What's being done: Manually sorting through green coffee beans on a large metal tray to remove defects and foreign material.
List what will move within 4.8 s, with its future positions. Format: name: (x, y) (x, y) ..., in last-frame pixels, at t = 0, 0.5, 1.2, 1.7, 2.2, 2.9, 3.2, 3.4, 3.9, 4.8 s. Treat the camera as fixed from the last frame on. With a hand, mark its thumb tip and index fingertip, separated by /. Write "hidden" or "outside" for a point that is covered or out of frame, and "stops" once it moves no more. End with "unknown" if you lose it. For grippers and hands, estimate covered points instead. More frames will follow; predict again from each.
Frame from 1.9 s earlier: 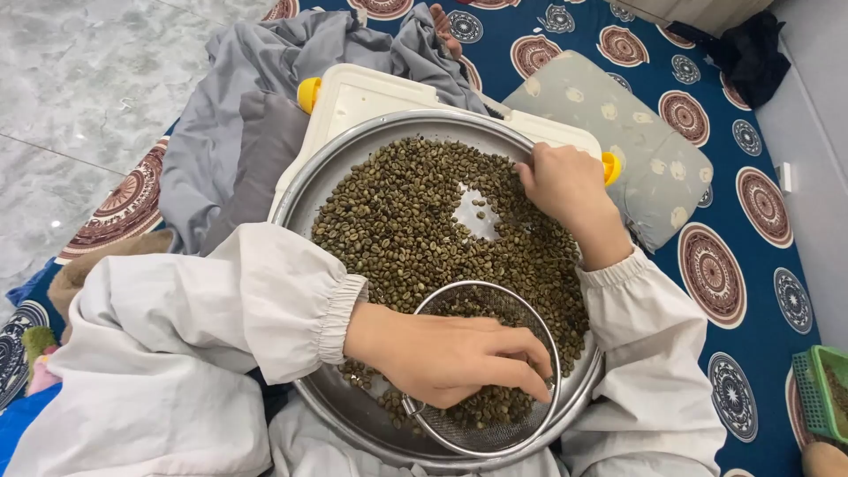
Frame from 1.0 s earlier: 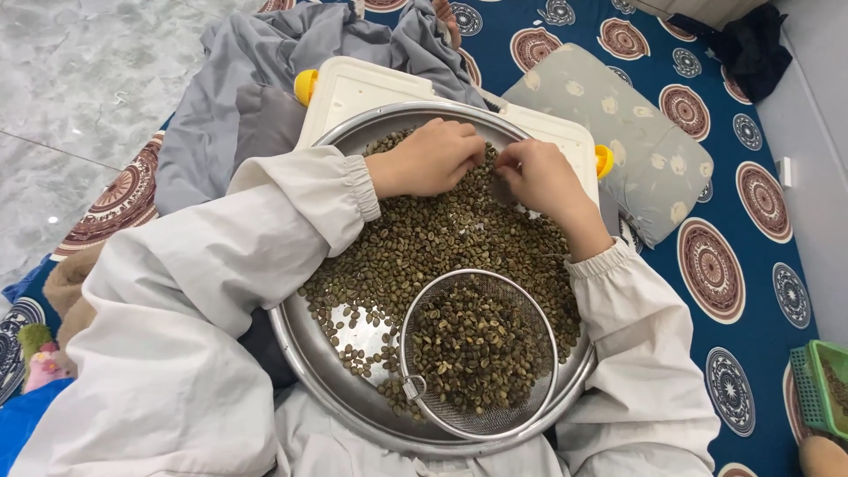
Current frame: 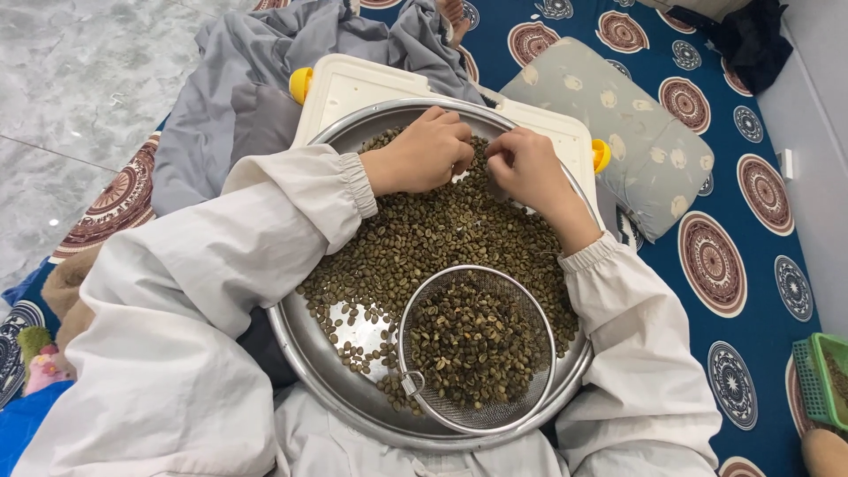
left hand: (456, 157)/(449, 174) (457, 142)/(470, 145) (467, 146)/(458, 148) (472, 132)/(478, 129) (474, 120)/(476, 121) (465, 126)/(471, 131) (465, 135)/(467, 144) (463, 147)/(460, 149) (467, 140)/(466, 148) (457, 165)/(457, 168)
right hand: (499, 157)/(490, 157) (486, 157)/(485, 152) (494, 160)/(485, 152) (484, 160)/(482, 155) (490, 166)/(491, 161) (491, 148)/(484, 148) (478, 161)/(473, 157) (481, 167)/(476, 160) (501, 145)/(490, 137) (474, 171)/(475, 166)

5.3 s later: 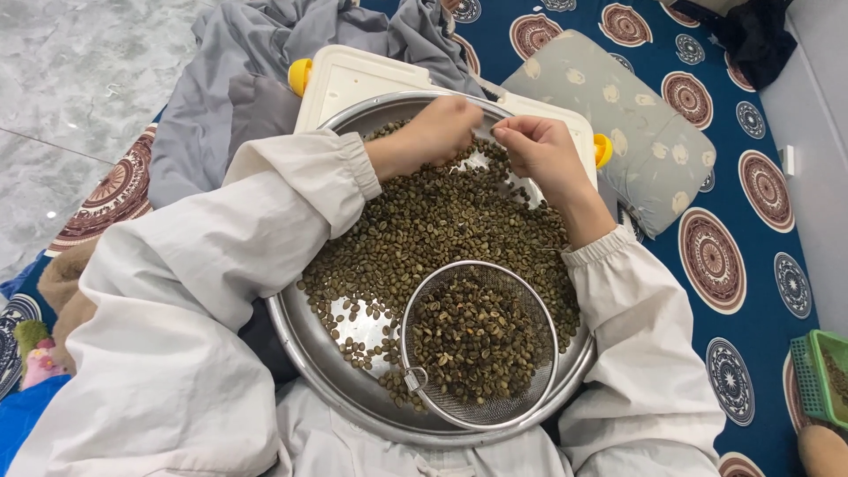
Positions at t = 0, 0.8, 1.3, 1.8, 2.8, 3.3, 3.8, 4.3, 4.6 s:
left hand: (487, 114)/(479, 127) (460, 154)/(462, 157) (459, 153)/(455, 152) (463, 112)/(462, 125) (474, 144)/(468, 143) (468, 120)/(454, 140) (481, 124)/(468, 145) (474, 100)/(458, 125) (474, 97)/(458, 130)
right hand: (497, 133)/(492, 132) (487, 172)/(478, 162) (488, 158)/(485, 155) (484, 171)/(478, 168) (487, 155)/(481, 151) (474, 165)/(467, 155) (494, 139)/(486, 132) (487, 139)/(485, 134) (478, 163)/(478, 157)

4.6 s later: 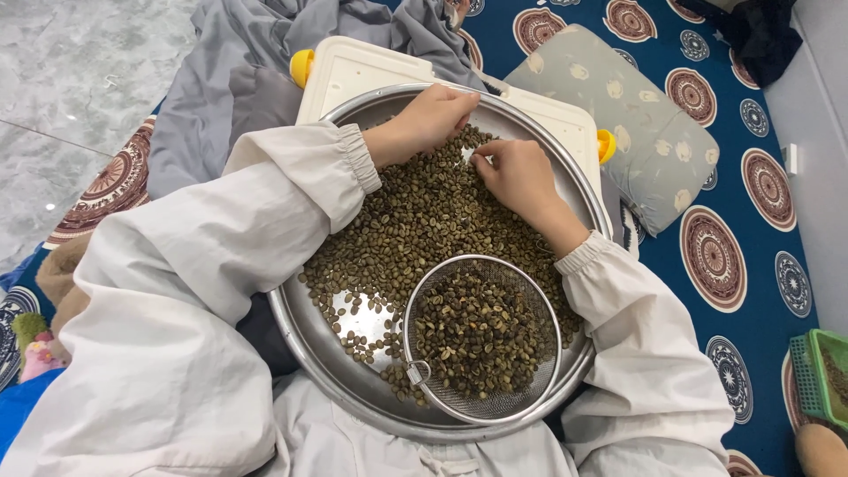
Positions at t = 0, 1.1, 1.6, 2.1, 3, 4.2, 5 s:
left hand: (475, 95)/(459, 128) (478, 91)/(463, 119) (473, 86)/(469, 114) (454, 139)/(451, 139) (456, 128)/(456, 142) (459, 148)/(454, 153) (481, 123)/(479, 155)
right hand: (479, 161)/(479, 156) (477, 148)/(469, 135) (471, 152)/(466, 140) (479, 148)/(475, 143) (482, 157)/(479, 149) (485, 160)/(479, 152) (470, 141)/(470, 140)

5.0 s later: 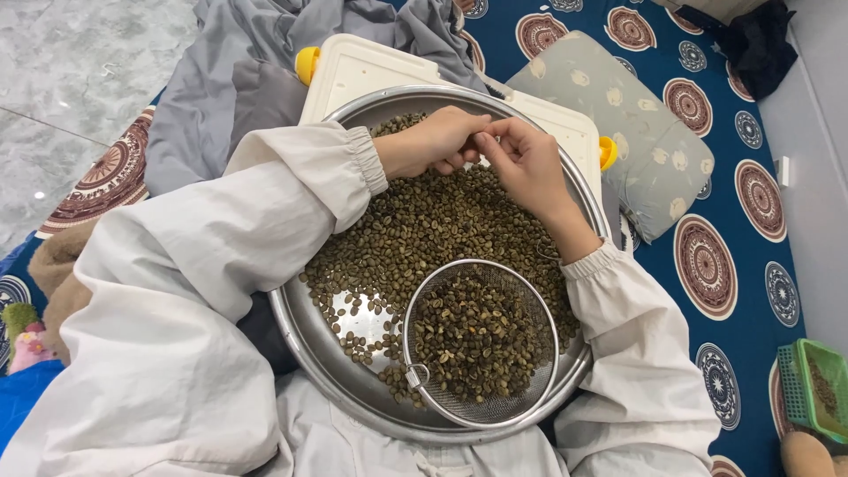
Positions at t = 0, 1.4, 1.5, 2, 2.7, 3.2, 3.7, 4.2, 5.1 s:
left hand: (490, 120)/(486, 153) (466, 156)/(468, 152) (465, 158)/(470, 159) (468, 144)/(464, 144) (477, 132)/(479, 150) (476, 114)/(478, 140) (464, 167)/(469, 176) (492, 103)/(486, 151) (462, 141)/(462, 150)
right hand: (479, 138)/(479, 136) (536, 130)/(526, 123) (525, 135)/(511, 132) (488, 165)/(482, 157) (490, 139)/(487, 133) (499, 160)/(489, 155) (494, 165)/(493, 161) (485, 135)/(483, 132) (494, 152)/(476, 143)

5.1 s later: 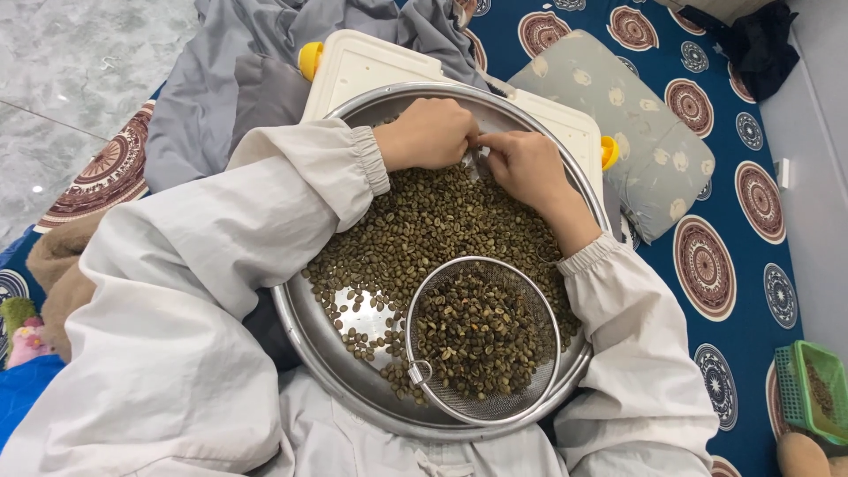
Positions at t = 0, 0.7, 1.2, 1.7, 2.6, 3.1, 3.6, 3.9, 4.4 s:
left hand: (464, 138)/(464, 147) (470, 137)/(470, 136) (474, 149)/(465, 149) (476, 147)/(467, 146) (499, 143)/(501, 145) (472, 146)/(476, 150) (473, 145)/(475, 147) (473, 141)/(476, 138) (469, 145)/(472, 146)
right hand: (496, 149)/(478, 141) (489, 153)/(486, 144) (496, 156)/(488, 146) (498, 155)/(497, 150) (513, 118)/(497, 132) (511, 157)/(496, 147) (509, 156)/(496, 147) (501, 158)/(492, 149) (537, 120)/(539, 123)

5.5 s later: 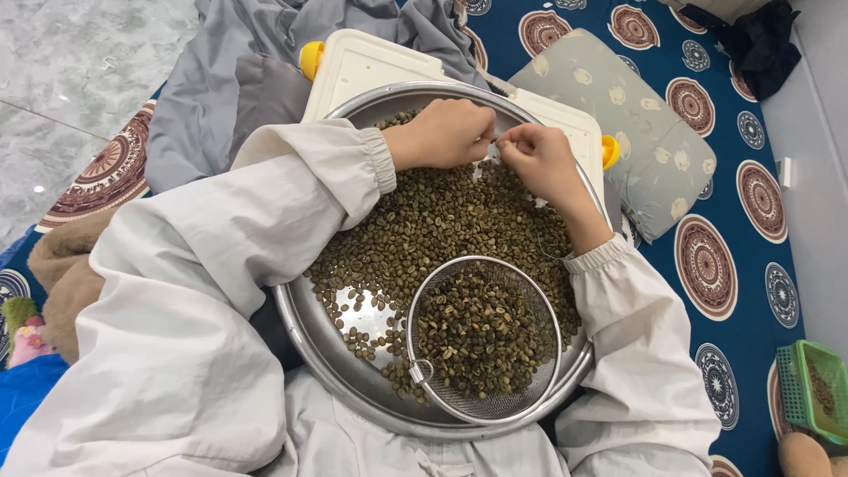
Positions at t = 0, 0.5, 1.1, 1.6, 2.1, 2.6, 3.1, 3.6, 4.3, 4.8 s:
left hand: (482, 139)/(477, 138) (499, 126)/(498, 123) (491, 133)/(487, 124) (499, 135)/(481, 112) (471, 126)/(464, 114) (454, 132)/(454, 127) (450, 136)/(448, 133) (463, 141)/(456, 135) (455, 88)/(461, 90) (462, 136)/(462, 136)
right hand: (504, 150)/(500, 144) (515, 132)/(502, 122) (504, 135)/(503, 137) (507, 136)/(498, 140) (525, 120)/(524, 129) (486, 141)/(478, 128) (484, 139)/(484, 131) (498, 130)/(494, 132) (524, 125)/(508, 125) (497, 148)/(485, 141)

